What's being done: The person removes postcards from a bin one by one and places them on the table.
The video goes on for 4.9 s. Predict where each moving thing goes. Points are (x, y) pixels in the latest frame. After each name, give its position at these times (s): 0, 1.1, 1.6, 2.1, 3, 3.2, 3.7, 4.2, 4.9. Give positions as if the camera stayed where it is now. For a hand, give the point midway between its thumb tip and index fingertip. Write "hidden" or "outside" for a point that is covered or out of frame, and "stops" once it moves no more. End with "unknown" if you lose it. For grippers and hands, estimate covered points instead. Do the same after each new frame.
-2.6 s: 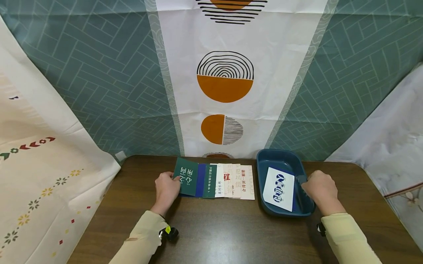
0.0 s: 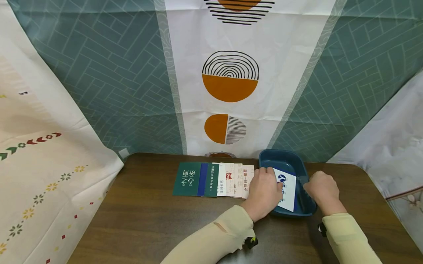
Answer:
white postcard with blue oval design: (282, 189) (282, 185) (284, 186) (287, 185) (288, 186) (287, 182) (268, 163) (235, 149) (198, 154)
left hand: (274, 179) (283, 193) (281, 192) (277, 185) (282, 184) (281, 181) (260, 164) (226, 152) (187, 156)

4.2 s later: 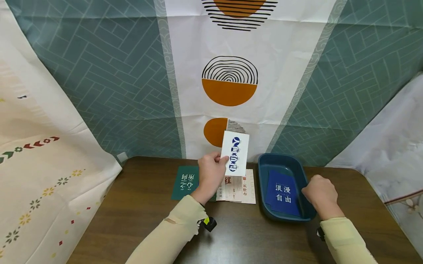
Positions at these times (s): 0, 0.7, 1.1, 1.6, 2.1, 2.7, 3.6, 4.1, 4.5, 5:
white postcard with blue oval design: (235, 153) (198, 158) (182, 167) (178, 175) (179, 180) stops
left hand: (225, 155) (186, 160) (169, 167) (166, 176) (166, 180) (166, 183) (188, 160) (230, 158) (259, 169) (281, 185)

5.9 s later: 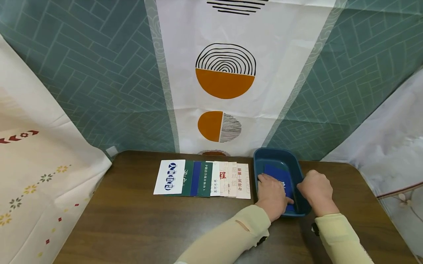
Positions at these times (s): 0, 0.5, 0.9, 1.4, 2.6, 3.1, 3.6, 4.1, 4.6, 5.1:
blue postcard reading 浪漫自由: (283, 185) (283, 184) (283, 184) (285, 182) (285, 178) (263, 162) (230, 148) (202, 148) (168, 150) (158, 167)
left hand: (279, 189) (279, 192) (278, 188) (274, 184) (277, 182) (255, 166) (221, 154) (192, 153) (157, 156) (146, 172)

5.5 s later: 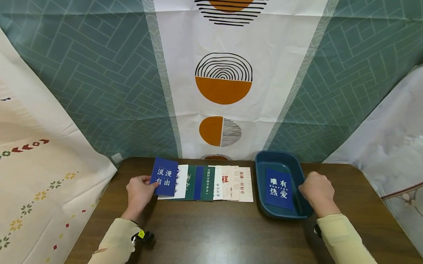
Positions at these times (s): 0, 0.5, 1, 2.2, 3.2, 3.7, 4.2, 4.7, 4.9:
left hand: (152, 181) (152, 185) (152, 186) (215, 159) (280, 187) (279, 193) (277, 190) stops

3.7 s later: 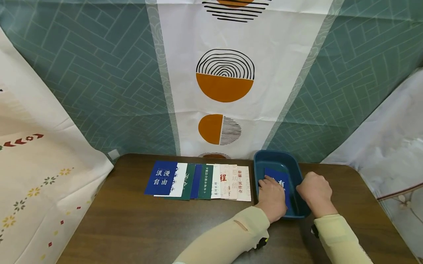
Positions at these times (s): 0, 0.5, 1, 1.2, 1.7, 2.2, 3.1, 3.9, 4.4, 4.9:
blue postcard reading 唯有热爱: (280, 185) (282, 185) (283, 183) (283, 183) (283, 185) (281, 183) (251, 164) (202, 154) (179, 151) (159, 156)
left hand: (277, 193) (275, 190) (275, 188) (276, 188) (277, 184) (276, 181) (241, 165) (190, 157) (166, 157) (145, 162)

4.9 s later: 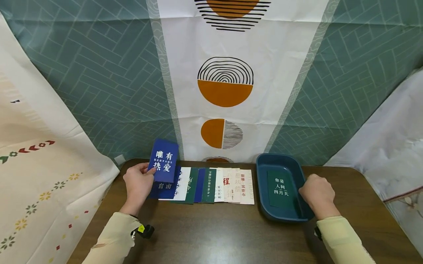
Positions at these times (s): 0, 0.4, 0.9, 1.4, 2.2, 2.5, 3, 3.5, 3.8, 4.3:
blue postcard reading 唯有热爱: (163, 161) (157, 174) (157, 179) stops
left hand: (150, 167) (143, 180) (144, 185) (144, 187) (160, 168) (190, 158) (242, 160) (275, 184) (277, 189) (283, 198)

